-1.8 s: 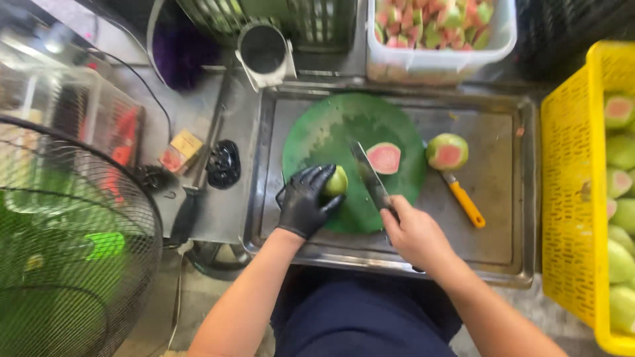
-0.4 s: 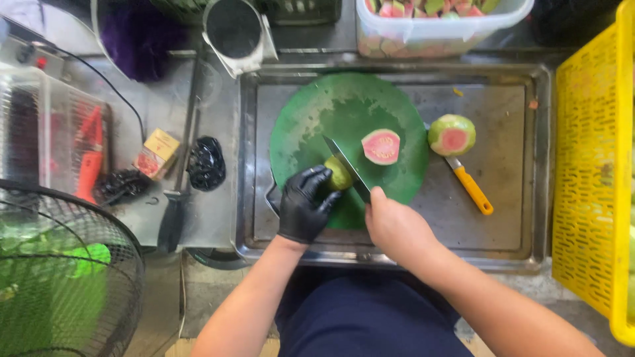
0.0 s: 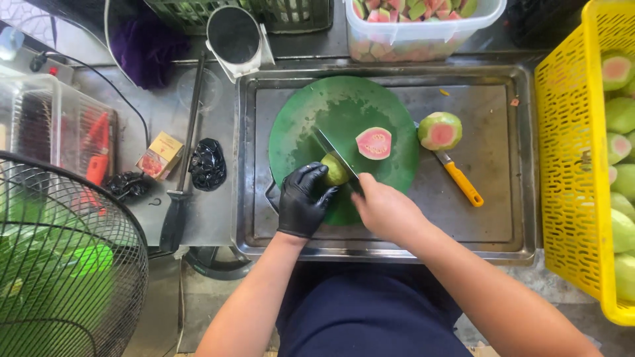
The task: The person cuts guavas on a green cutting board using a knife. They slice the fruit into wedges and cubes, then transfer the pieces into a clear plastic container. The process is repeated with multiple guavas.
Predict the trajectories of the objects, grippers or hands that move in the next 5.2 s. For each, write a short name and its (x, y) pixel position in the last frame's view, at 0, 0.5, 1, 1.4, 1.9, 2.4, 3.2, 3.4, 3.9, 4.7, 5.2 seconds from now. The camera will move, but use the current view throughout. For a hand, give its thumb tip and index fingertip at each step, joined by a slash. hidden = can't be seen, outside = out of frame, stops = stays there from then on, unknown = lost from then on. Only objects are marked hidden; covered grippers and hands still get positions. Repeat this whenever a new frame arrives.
large black-handled kitchen knife: (343, 166) (358, 190) (357, 192) (357, 192) (356, 189) (346, 199) (341, 192) (343, 192) (350, 198) (370, 195) (354, 191)
left hand: (334, 188)/(324, 166) (336, 188)/(323, 166) (336, 186)/(324, 165) (365, 119)/(359, 91) (375, 122)/(373, 104) (358, 115)/(354, 92) (357, 120)/(358, 104) (356, 121)/(359, 107) (313, 111)/(321, 92) (332, 190)/(319, 154) (326, 192)/(320, 166)
right hand: (356, 196)/(363, 181) (378, 231)/(381, 207) (374, 237)/(379, 211) (376, 235)/(379, 212) (376, 235)/(376, 209) (363, 249)/(367, 205) (355, 246)/(360, 208) (356, 246)/(359, 210) (368, 247)/(369, 208) (387, 244)/(386, 207) (371, 236)/(371, 202)

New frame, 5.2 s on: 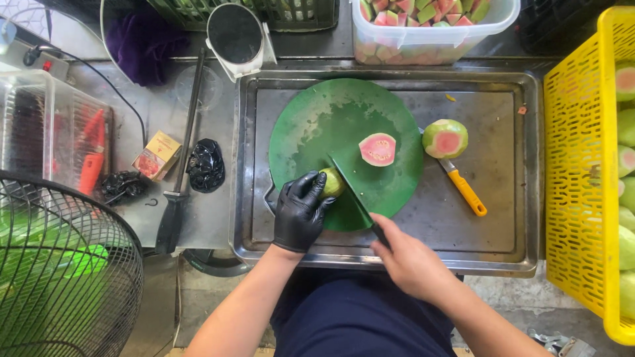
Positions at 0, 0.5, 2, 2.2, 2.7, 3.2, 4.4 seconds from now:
large black-handled kitchen knife: (358, 200) (358, 209) (354, 207) (354, 205) (333, 184) (343, 207) (394, 176)
guava half: (329, 182) (327, 179) (325, 179) (326, 178) (327, 177) (325, 179) (329, 160)
left hand: (329, 200)/(324, 174) (328, 199)/(316, 179) (326, 199)/(317, 186) (325, 199)/(317, 186) (319, 199)/(316, 187) (318, 201)/(316, 193) (346, 154)/(345, 143)
right hand: (374, 247)/(375, 212) (377, 255)/(381, 229) (375, 246)/(381, 228) (378, 246)/(385, 230) (355, 219)/(366, 213) (366, 244)/(377, 233) (403, 226)/(403, 216)

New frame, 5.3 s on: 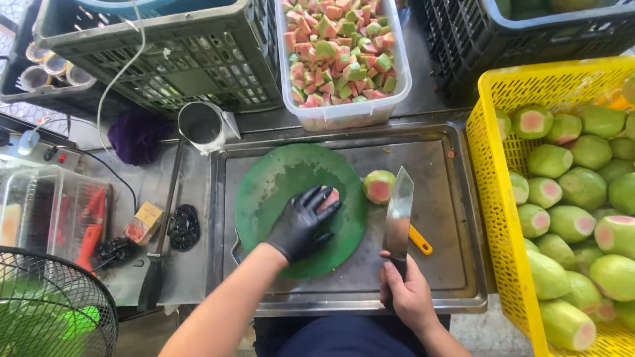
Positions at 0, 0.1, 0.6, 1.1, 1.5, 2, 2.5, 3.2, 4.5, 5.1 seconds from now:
large black-handled kitchen knife: (399, 220) (400, 222) (379, 219) (334, 235) (334, 234) (336, 233) (318, 209) (321, 237) (314, 217) (317, 241)
guava half: (327, 200) (330, 205) (311, 208) (316, 220) (317, 218) (316, 217) (315, 218) (317, 220) (318, 213) (322, 216)
left hand: (327, 235)/(337, 205) (328, 220)/(338, 202) (303, 204)/(298, 189) (317, 235)/(303, 205) (314, 234)/(301, 208) (314, 233)/(301, 209) (312, 233)/(299, 209) (312, 234)/(297, 210) (309, 228)/(297, 207) (305, 186)/(302, 170)
right hand: (389, 268)/(383, 257) (389, 268)/(383, 257) (383, 268)/(382, 253) (347, 276)/(352, 261) (347, 279)/(354, 263) (351, 275)/(357, 266) (331, 248)/(342, 243) (336, 276)/(342, 257) (329, 252)/(337, 243) (333, 275)/(338, 258)

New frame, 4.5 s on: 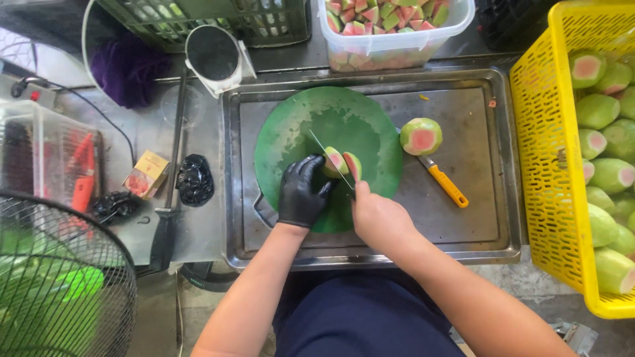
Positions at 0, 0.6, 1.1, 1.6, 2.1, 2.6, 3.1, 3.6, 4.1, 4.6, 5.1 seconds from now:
large black-handled kitchen knife: (337, 169) (345, 193) (342, 192) (343, 190) (381, 179) (394, 190) (363, 180) (355, 181) (353, 181) (362, 197) (359, 204)
guava half: (340, 165) (345, 167) (345, 167) (345, 167) (341, 168) (355, 175) (333, 174) (333, 179) stops
left hand: (330, 181)/(319, 157) (336, 133)/(332, 114) (354, 122)/(349, 111) (349, 122)/(350, 111) (320, 183)/(338, 147) (344, 192)/(372, 168) (335, 196)/(336, 157) (329, 196)/(327, 175) (336, 201)/(332, 172) (333, 197)/(323, 174) (332, 196)/(323, 174)
right hand: (354, 204)/(362, 195) (364, 227)/(368, 209) (364, 227)/(369, 211) (363, 224)/(369, 210) (390, 222)/(396, 197) (404, 234)/(410, 210) (377, 219)/(381, 196) (370, 223)/(372, 197) (374, 221)/(374, 197) (381, 234)/(385, 215) (377, 240)/(382, 225)

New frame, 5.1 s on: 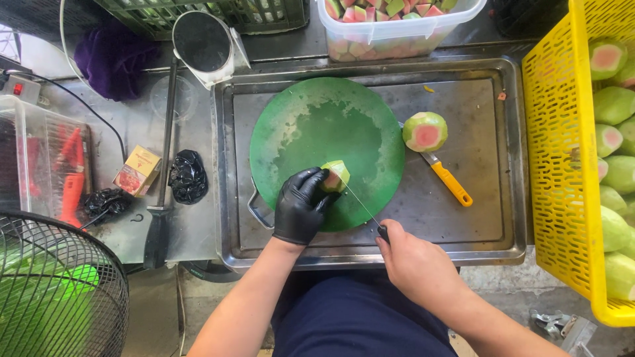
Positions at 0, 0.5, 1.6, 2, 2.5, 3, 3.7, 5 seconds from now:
large black-handled kitchen knife: (361, 204) (356, 193) (358, 203) (338, 186) (397, 176) (395, 177) (470, 170) (455, 162)
guava half: (334, 177) (335, 177) (336, 173) (333, 172) (339, 168) (298, 121) hidden hidden
left hand: (333, 195)/(324, 171) (332, 197)/(323, 174) (328, 200)/(318, 185) (326, 198)/(316, 183) (360, 189)/(366, 162) (328, 110)/(317, 90) (423, 127)/(441, 91) outside
right hand: (379, 243)/(385, 227) (377, 233)/(387, 225) (382, 245)/(389, 231) (361, 226)/(370, 216) (408, 227)/(409, 213) (403, 222)/(396, 217) (443, 221)/(435, 205) (430, 210)/(428, 194)

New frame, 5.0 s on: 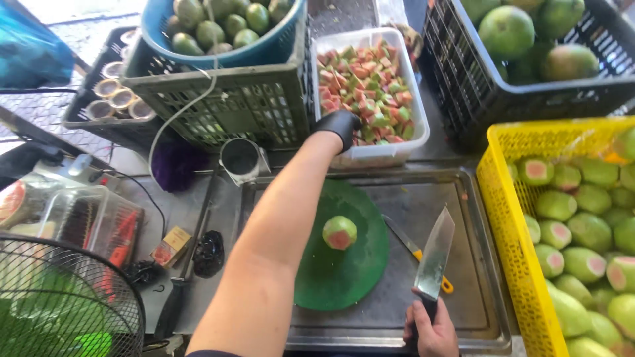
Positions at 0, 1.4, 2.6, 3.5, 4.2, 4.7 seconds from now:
large black-handled kitchen knife: (434, 260) (430, 261) (427, 260) (423, 265) (421, 266) (408, 248)
whole trimmed guava: (339, 233) (339, 233) (339, 233) (344, 237) (349, 256) (349, 256)
left hand: (349, 134)/(359, 128) (356, 118)/(362, 98) (344, 131)/(350, 120) (353, 264)/(361, 237) (378, 143)/(398, 130) (372, 130)/(370, 116)
right hand: (417, 306)/(415, 290) (414, 304)/(411, 289) (410, 304)/(409, 288) (412, 312)/(415, 294) (409, 313)/(410, 302) (397, 290)/(400, 277)

